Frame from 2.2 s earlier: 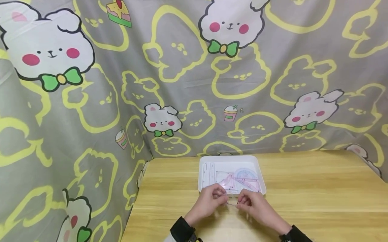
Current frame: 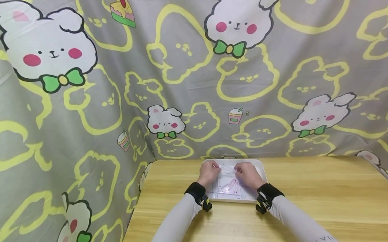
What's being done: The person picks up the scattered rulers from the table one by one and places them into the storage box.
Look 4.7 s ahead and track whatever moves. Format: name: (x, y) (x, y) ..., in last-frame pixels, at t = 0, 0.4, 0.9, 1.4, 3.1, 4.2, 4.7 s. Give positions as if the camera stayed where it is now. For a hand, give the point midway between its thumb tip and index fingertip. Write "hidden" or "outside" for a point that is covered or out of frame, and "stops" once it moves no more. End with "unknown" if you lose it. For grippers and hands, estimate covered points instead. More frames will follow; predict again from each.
clear plastic set square: hidden hidden hidden outside outside (253, 188) (249, 185)
left hand: (223, 170) (221, 168) (226, 170) (255, 193) outside (249, 181) (245, 180)
right hand: (241, 172) (241, 171) (254, 172) (284, 194) unknown

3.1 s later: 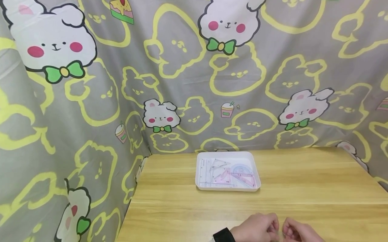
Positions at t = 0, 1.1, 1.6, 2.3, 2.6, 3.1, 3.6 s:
clear plastic set square: (281, 237) (243, 176) (240, 174) (240, 173) (238, 170) (236, 167) (235, 167)
left hand: (283, 237) (240, 170) (236, 169) (236, 169) (234, 166) (233, 165) (233, 162)

